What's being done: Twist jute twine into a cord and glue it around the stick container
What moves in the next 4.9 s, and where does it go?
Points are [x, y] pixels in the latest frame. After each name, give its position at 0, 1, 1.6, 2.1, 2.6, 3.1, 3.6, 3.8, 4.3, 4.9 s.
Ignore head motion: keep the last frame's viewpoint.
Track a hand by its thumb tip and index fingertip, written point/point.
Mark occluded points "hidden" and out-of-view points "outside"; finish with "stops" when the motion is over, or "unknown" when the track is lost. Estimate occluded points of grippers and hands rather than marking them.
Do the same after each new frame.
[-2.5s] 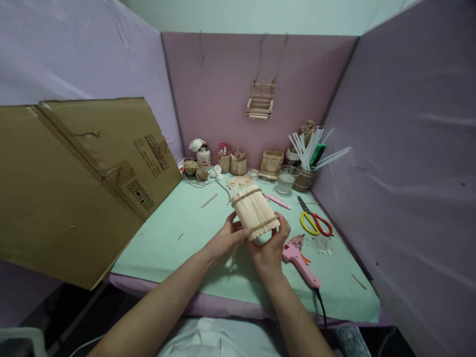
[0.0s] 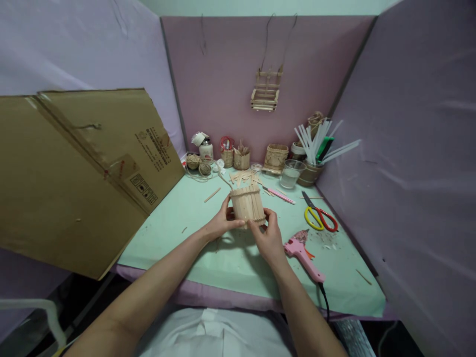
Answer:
wooden stick container: [248, 206] [251, 207] [252, 207] [253, 205] [244, 209] [243, 210] [243, 204] [245, 211] [233, 229] [239, 239]
twisted jute cord: [254, 221] [256, 221] [255, 221] [237, 227] [241, 240] [247, 242] [251, 233] [257, 229] [249, 230] [257, 235]
left hand: [244, 222]/[231, 193] [244, 222]/[233, 194] [246, 224]/[233, 194] [243, 220]/[231, 192] [239, 216]/[241, 204] [242, 217]/[240, 204] [240, 213]/[242, 204] [238, 219]/[245, 213] [231, 212]/[238, 195] [254, 230]/[265, 222]
right hand: [251, 219]/[260, 209] [250, 219]/[263, 208] [248, 221]/[265, 209] [256, 217]/[266, 209] [261, 216]/[259, 211] [259, 215]/[259, 208] [251, 224]/[268, 200] [258, 222]/[269, 202] [249, 234]/[255, 208] [258, 238]/[265, 214]

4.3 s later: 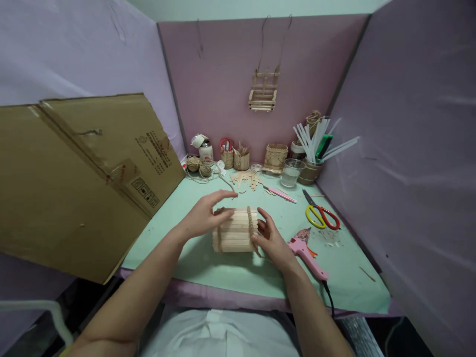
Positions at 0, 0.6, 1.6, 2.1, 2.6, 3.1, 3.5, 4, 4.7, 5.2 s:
wooden stick container: [236, 230] [242, 240] [243, 240] [243, 238] [244, 236] [245, 239] stops
pink hot glue gun: [306, 255] [306, 255] [302, 247] [309, 239] [305, 243] [292, 239] stops
twisted jute cord: [251, 230] [260, 235] [259, 250] [266, 217] [245, 195] [245, 194] [247, 193] stops
left hand: [233, 213]/[239, 196] [257, 230]/[268, 222] [249, 230]/[252, 232] [254, 215]/[258, 216] [253, 204]/[257, 204] [255, 209]/[255, 207] [255, 205]/[256, 209] stops
right hand: [252, 234]/[257, 208] [261, 238]/[267, 214] [299, 248]/[308, 251] [307, 245]/[300, 248] [305, 250]/[289, 250] [292, 245]/[278, 244] [292, 243]/[278, 244] [292, 243]/[277, 243] [293, 241]/[278, 245] [292, 241]/[282, 251]

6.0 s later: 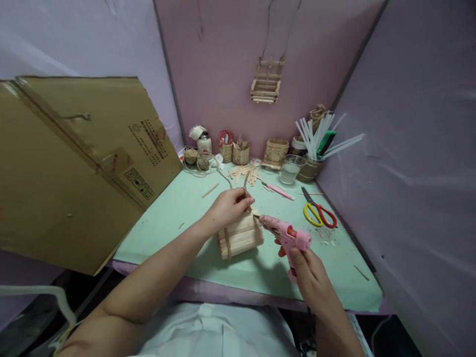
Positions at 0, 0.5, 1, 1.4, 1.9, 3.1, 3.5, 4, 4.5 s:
pink hot glue gun: [289, 237] [290, 240] [289, 242] [291, 245] [306, 241] [310, 257] stops
twisted jute cord: [245, 185] [246, 185] [246, 185] [246, 185] [247, 187] [261, 206] [259, 220] [259, 230] [257, 233]
left hand: [254, 198]/[251, 204] [254, 199]/[251, 204] [254, 199]/[251, 204] [253, 198]/[251, 204] [254, 201]/[252, 205] [251, 231]/[250, 201] stops
right hand: [290, 244]/[279, 252] [290, 248]/[282, 258] [289, 251]/[282, 262] [289, 254]/[277, 252] [303, 247]/[305, 246] [258, 209]/[252, 210] [266, 223]/[260, 219] [267, 236]/[258, 230] [264, 238]/[253, 231]

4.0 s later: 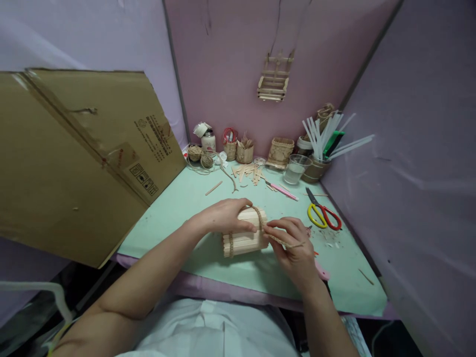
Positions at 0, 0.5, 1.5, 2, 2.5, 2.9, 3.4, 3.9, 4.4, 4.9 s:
wooden stick container: [245, 234] [244, 234] [261, 210] [271, 203] [258, 195] [259, 203] [261, 205] [264, 207] stops
twisted jute cord: [264, 229] [261, 232] [262, 231] [272, 203] [263, 209] [259, 218] [261, 221] [264, 225] stops
left hand: [256, 229]/[253, 207] [257, 229]/[253, 207] [258, 224]/[261, 183] [264, 217]/[256, 200] [255, 214]/[238, 185] [257, 212]/[237, 184] [256, 211]/[238, 186] [261, 216]/[241, 186] [261, 216]/[241, 188] [264, 224]/[242, 187]
right hand: [271, 236]/[263, 229] [268, 238]/[258, 230] [265, 232]/[289, 204] [257, 223]/[299, 205] [272, 220]/[281, 204] [276, 214]/[272, 207] [274, 216]/[273, 207] [271, 218]/[273, 207] stops

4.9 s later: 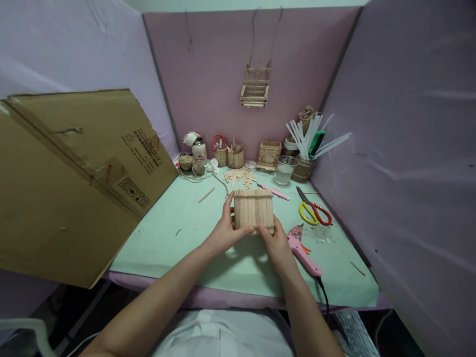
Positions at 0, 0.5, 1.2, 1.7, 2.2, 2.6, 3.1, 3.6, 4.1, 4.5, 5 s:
wooden stick container: [254, 210] [251, 212] [248, 210] [248, 207] [247, 206] [239, 214] [238, 218] [240, 222] [245, 223] [245, 225] [245, 229]
pink hot glue gun: [301, 252] [301, 252] [301, 252] [301, 252] [301, 252] [301, 252] [301, 252] [294, 249] [295, 245] [296, 241] [290, 238]
twisted jute cord: [256, 228] [253, 228] [251, 225] [250, 219] [250, 216] [246, 223] [242, 223] [253, 227] [255, 229] [256, 230] [255, 222]
left hand: [254, 227]/[232, 192] [251, 226]/[229, 194] [244, 221]/[227, 193] [237, 217]/[232, 197] [236, 215]/[230, 196] [241, 218]/[220, 197] [231, 230]/[217, 212] [230, 253]/[227, 245] [254, 242]/[260, 224] [255, 229]/[258, 230] [254, 221]/[258, 224]
right hand: [258, 223]/[265, 209] [257, 224]/[266, 210] [264, 221]/[267, 210] [272, 218]/[266, 213] [272, 221]/[272, 213] [288, 233]/[291, 225] [298, 257]/[305, 243] [291, 256]/[300, 243] [290, 250]/[300, 242] [295, 247]/[298, 244] [299, 247]/[292, 244]

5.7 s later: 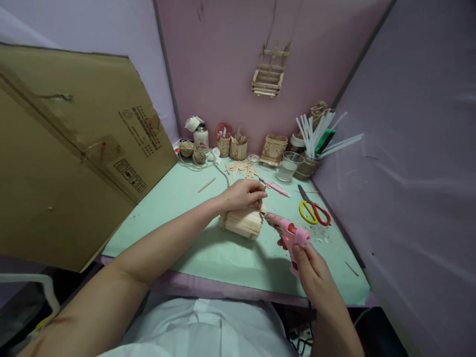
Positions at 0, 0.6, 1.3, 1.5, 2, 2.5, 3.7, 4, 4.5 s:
pink hot glue gun: [289, 234] [286, 230] [283, 229] [283, 228] [283, 229] [283, 232] [282, 239] [282, 241] [282, 246]
right hand: [292, 242]/[279, 233] [290, 236]/[280, 228] [289, 236]/[279, 233] [289, 236]/[279, 236] [289, 237]/[279, 237] [289, 239]/[278, 237] [288, 247]/[278, 240] [287, 248]/[277, 243] [288, 255]/[277, 247]

